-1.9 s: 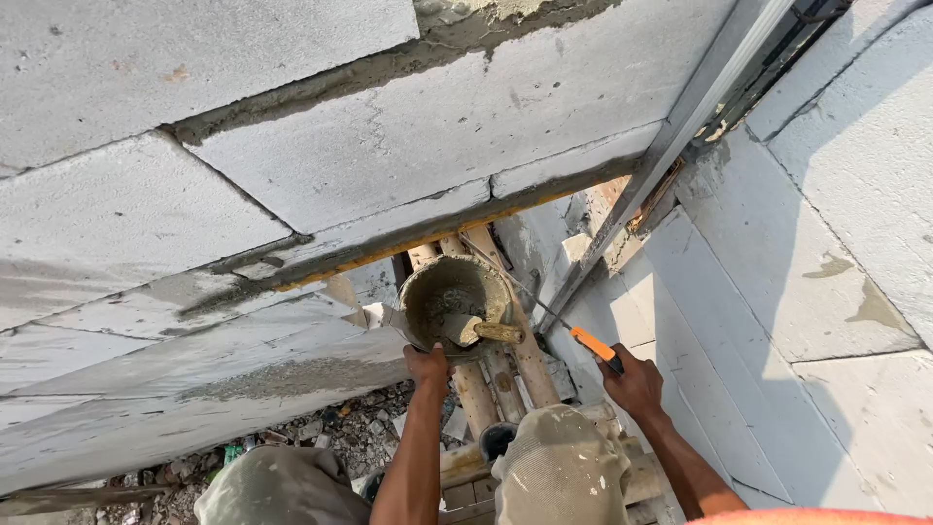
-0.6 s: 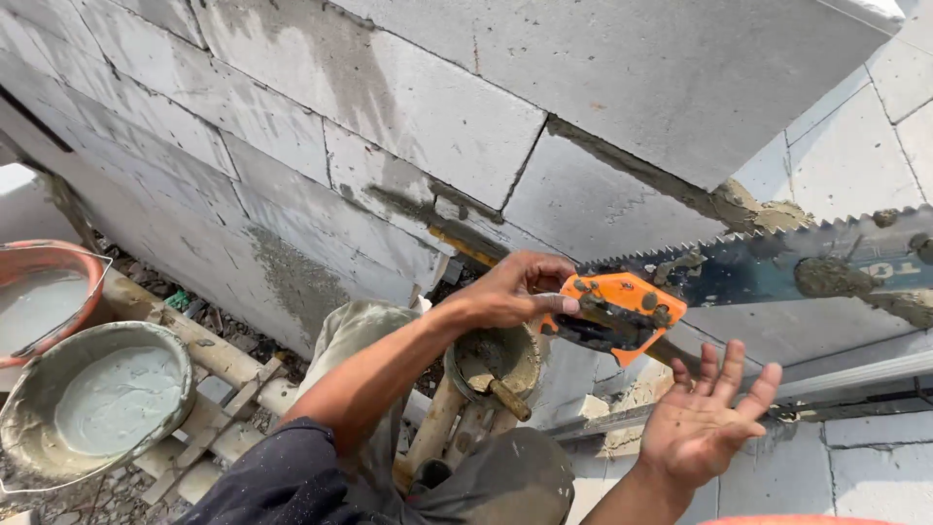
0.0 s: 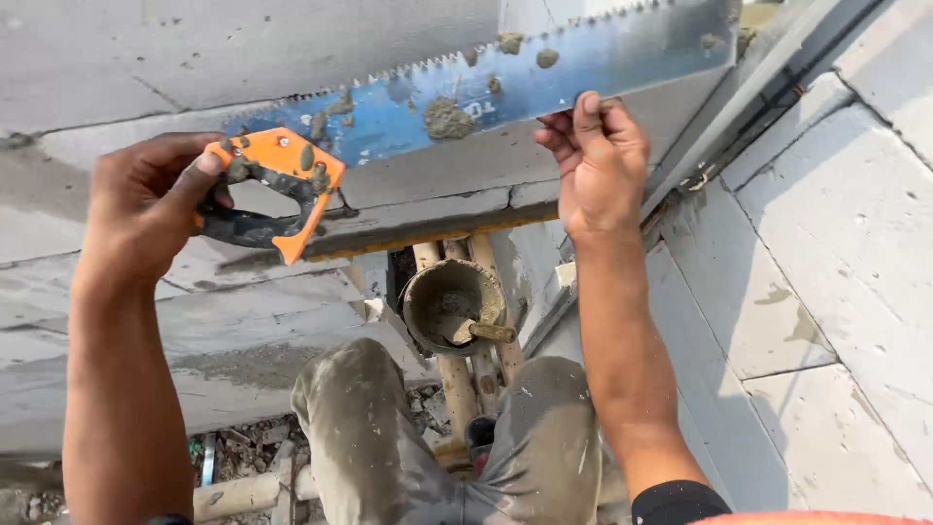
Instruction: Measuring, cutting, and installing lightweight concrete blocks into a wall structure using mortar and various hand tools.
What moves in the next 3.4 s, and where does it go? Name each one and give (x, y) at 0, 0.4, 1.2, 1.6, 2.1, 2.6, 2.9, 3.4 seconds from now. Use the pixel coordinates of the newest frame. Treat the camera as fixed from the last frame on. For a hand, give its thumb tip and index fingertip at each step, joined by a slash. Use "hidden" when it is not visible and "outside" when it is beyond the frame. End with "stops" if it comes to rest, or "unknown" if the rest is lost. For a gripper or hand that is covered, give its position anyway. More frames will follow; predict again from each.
hand saw with orange handle and blue blade: (437, 117) (437, 38) (515, 44) (530, 48) (587, 61) (580, 54) (572, 73) (508, 143)
left hand: (219, 162)/(227, 149) (253, 48)/(259, 24) (382, 65)/(361, 46) (421, 59)/(395, 43) (445, 68)/(399, 50) (473, 68)/(426, 79) (455, 93)/(420, 119) (398, 189)/(361, 233)
right hand: (591, 95)/(575, 105) (643, 39)/(624, 37) (681, 38)/(684, 34) (718, 43)/(705, 44) (735, 42)/(721, 54) (726, 44)/(720, 43) (716, 43)/(711, 44) (665, 91)/(672, 96)

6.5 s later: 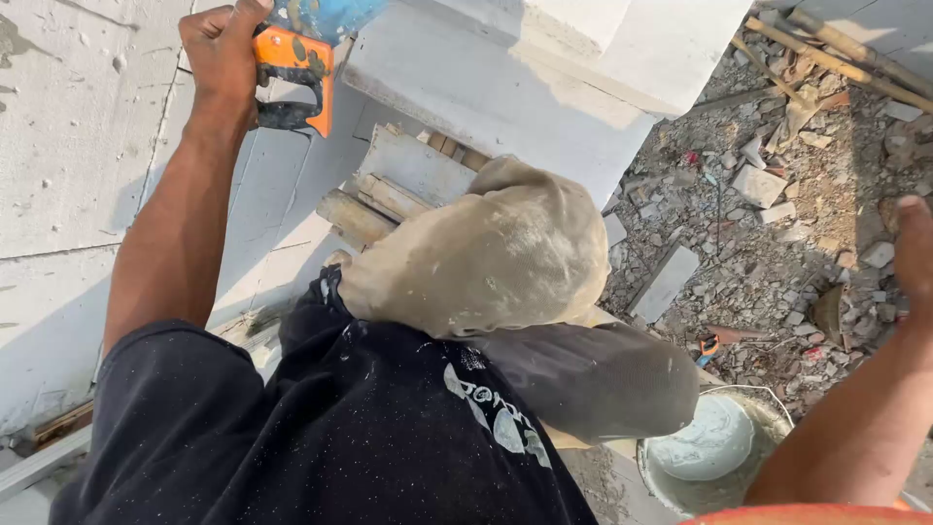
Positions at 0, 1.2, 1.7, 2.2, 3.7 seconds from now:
hand saw with orange handle and blue blade: (321, 29) (373, 90) (427, 4) (477, 13) (463, 73)
white concrete block with mortar specks: (576, 20) outside outside hidden hidden
left hand: (260, 10)/(254, 61) (281, 161)/(280, 188) outside outside (392, 56)/(381, 67)

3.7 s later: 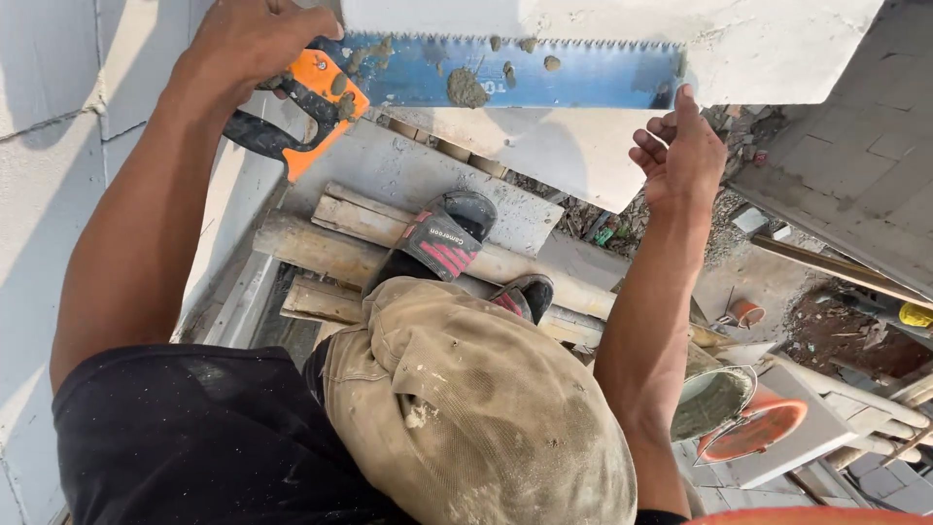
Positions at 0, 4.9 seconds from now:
hand saw with orange handle and blue blade: (466, 73) (663, 237)
right hand: (695, 92)/(671, 122) (646, 352)/(648, 336)

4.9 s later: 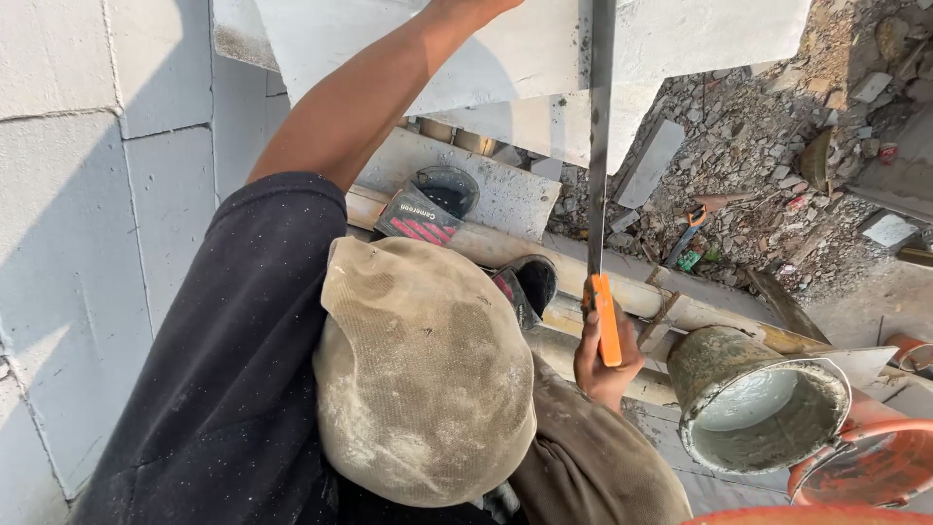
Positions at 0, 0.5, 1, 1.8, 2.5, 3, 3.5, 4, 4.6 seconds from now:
hand saw with orange handle and blue blade: (599, 160) (596, 170) (593, 183) (614, 70) (569, 92) (578, 73) (580, 85) (521, 55) (532, 162)
large white lightweight concrete block: (532, 41) (532, 41) (532, 41) (532, 41) (532, 41) (532, 41) (509, 27) outside (458, 32)
right hand: (600, 295)/(606, 280) (592, 299)/(604, 284) (594, 309)/(604, 289) (590, 245)/(608, 213) (571, 248)/(574, 243) (575, 234)/(583, 219) (572, 236)/(585, 220) (520, 180)/(547, 145) (532, 343)/(544, 319)

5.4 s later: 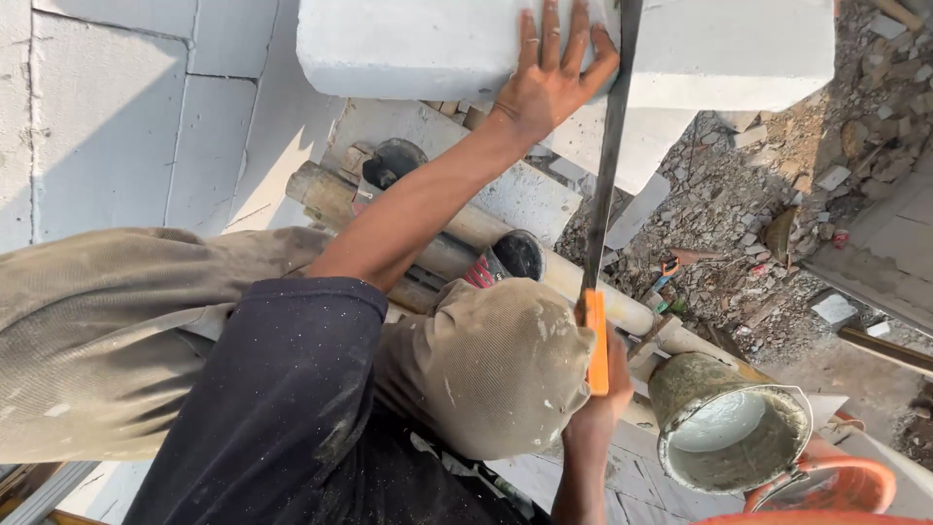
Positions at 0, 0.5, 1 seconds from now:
hand saw with orange handle and blue blade: (608, 168) (604, 192) (600, 177)
left hand: (570, 32)/(590, 8) (579, 44)/(591, 19) (559, 36)/outside
right hand: (571, 336)/(594, 311) (567, 363)/(591, 339) (565, 345)/(585, 321)

